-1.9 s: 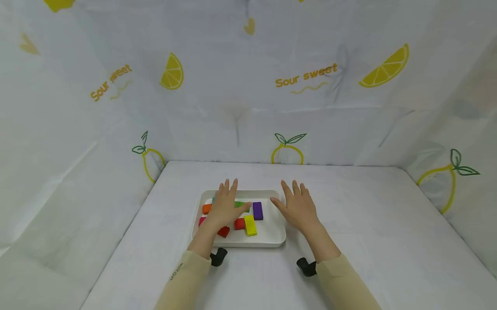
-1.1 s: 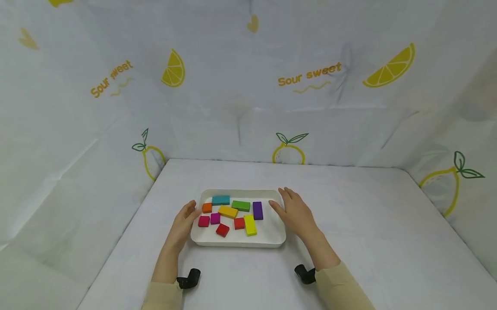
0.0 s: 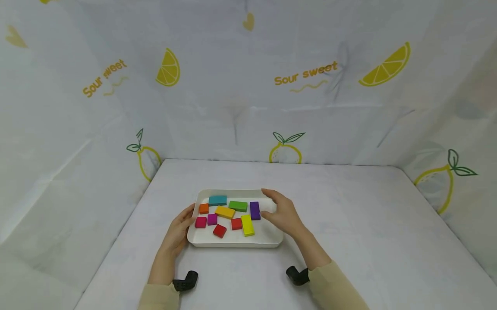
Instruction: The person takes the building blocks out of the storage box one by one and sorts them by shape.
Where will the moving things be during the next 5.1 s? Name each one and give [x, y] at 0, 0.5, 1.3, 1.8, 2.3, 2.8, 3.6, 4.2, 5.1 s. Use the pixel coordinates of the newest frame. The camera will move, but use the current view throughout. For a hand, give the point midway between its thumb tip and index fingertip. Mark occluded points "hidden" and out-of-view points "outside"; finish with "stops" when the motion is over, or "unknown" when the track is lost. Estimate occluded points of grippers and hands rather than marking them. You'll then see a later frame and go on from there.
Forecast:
purple rectangular block: [255, 211] [255, 211] [255, 211] [255, 210] [255, 210] [255, 207] [289, 192] [290, 198] [286, 202]
right hand: [267, 202] [259, 205] [261, 208] [262, 208] [261, 208] [262, 206] [296, 191] [298, 196] [294, 200]

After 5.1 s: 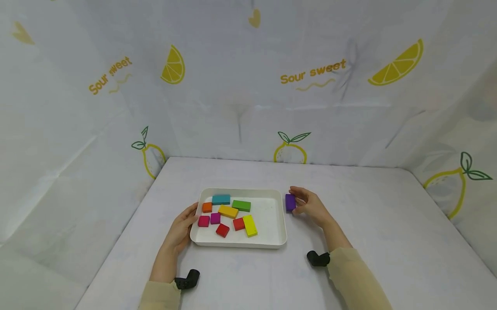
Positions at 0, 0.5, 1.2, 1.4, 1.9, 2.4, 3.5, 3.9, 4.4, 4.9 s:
right hand: [299, 201] [298, 202] [297, 203] [298, 202] [295, 195] [273, 199] [253, 224] stops

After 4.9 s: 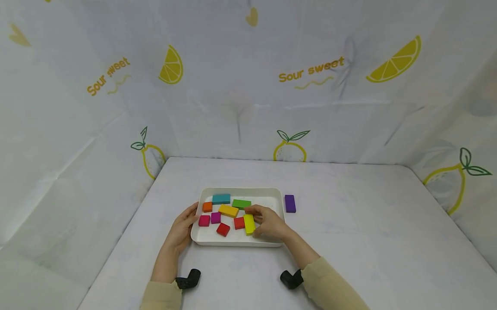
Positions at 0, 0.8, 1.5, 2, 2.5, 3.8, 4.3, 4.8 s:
bright yellow rectangular block: [249, 224] [254, 216] [274, 199] [293, 195] [304, 201] [300, 204] stops
right hand: [253, 224] [257, 215] [279, 197] [299, 194] [311, 200] [307, 201] [306, 195] [288, 191]

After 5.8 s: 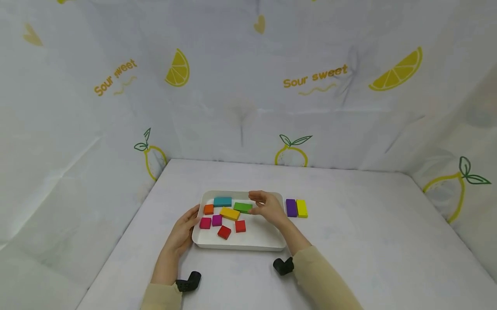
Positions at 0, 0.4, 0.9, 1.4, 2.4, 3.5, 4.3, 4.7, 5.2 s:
green rectangular block: [243, 208] [243, 208] [243, 208] [243, 208] [247, 203] [314, 200] [318, 207] [315, 207] [314, 209]
right hand: [254, 202] [253, 204] [252, 205] [253, 207] [257, 202] [327, 203] [330, 211] [326, 211] [325, 213]

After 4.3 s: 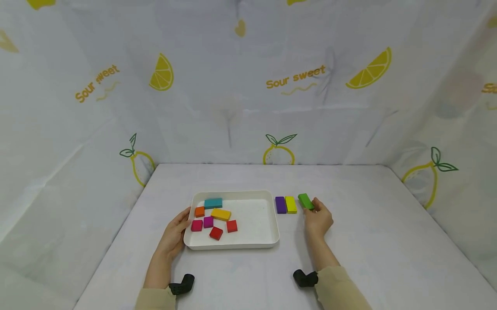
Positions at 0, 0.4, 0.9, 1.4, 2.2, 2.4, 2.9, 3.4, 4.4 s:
right hand: [317, 205] [313, 206] [313, 208] [312, 210] [312, 210] [312, 210] [306, 195] [261, 197] [229, 209]

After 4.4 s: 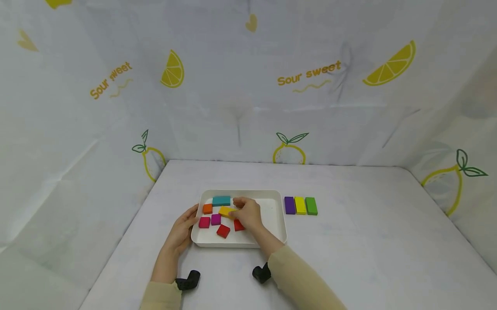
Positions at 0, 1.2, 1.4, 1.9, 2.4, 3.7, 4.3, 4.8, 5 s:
golden yellow rectangular block: [228, 212] [230, 210] [234, 206] [248, 195] [281, 184] [323, 203] stops
right hand: [236, 208] [237, 209] [241, 206] [256, 195] [289, 185] [335, 207] stops

